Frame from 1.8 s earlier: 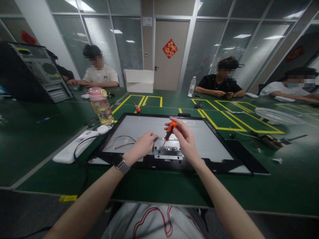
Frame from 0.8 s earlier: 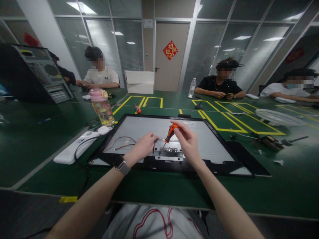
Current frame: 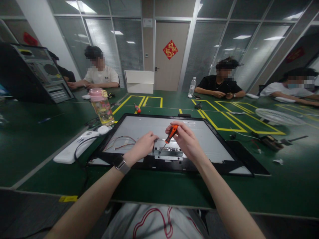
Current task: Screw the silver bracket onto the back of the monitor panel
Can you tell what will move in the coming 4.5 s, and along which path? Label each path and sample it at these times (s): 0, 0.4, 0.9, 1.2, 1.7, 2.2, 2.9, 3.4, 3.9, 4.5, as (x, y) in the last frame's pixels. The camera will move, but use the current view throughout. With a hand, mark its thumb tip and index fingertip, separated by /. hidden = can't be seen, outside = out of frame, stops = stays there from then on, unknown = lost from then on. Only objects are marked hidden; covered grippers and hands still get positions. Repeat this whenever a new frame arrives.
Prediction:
orange and black screwdriver: (170, 136) (170, 137) (170, 135) (169, 136) (187, 134) (182, 134) (182, 135) (182, 136) stops
right hand: (178, 128)/(171, 126) (178, 126)/(172, 125) (176, 129)/(169, 123) (172, 132)/(170, 123) (189, 123)/(188, 117) (182, 125)/(180, 121) (183, 124)/(181, 123) (185, 123)/(181, 120) (188, 122)/(182, 122) (186, 123)/(183, 128)

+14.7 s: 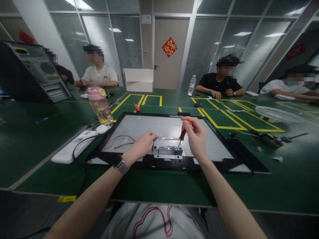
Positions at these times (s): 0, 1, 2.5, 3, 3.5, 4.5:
orange and black screwdriver: (183, 135) (180, 134) (181, 135) (178, 133) (173, 133) (169, 135)
right hand: (184, 122)/(182, 121) (183, 124)/(179, 119) (181, 125)/(178, 124) (179, 126)/(175, 119) (176, 128)/(178, 117) (178, 126)/(173, 122)

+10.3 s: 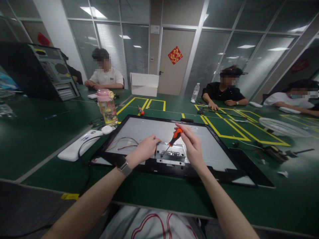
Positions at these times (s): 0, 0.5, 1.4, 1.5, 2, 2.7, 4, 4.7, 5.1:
right hand: (181, 133)/(175, 126) (178, 134)/(174, 127) (177, 135)/(174, 128) (177, 135)/(174, 129) (176, 135)/(174, 129) (179, 135)/(176, 133) (178, 134)/(174, 128) (178, 133)/(175, 128) (180, 132)/(175, 125)

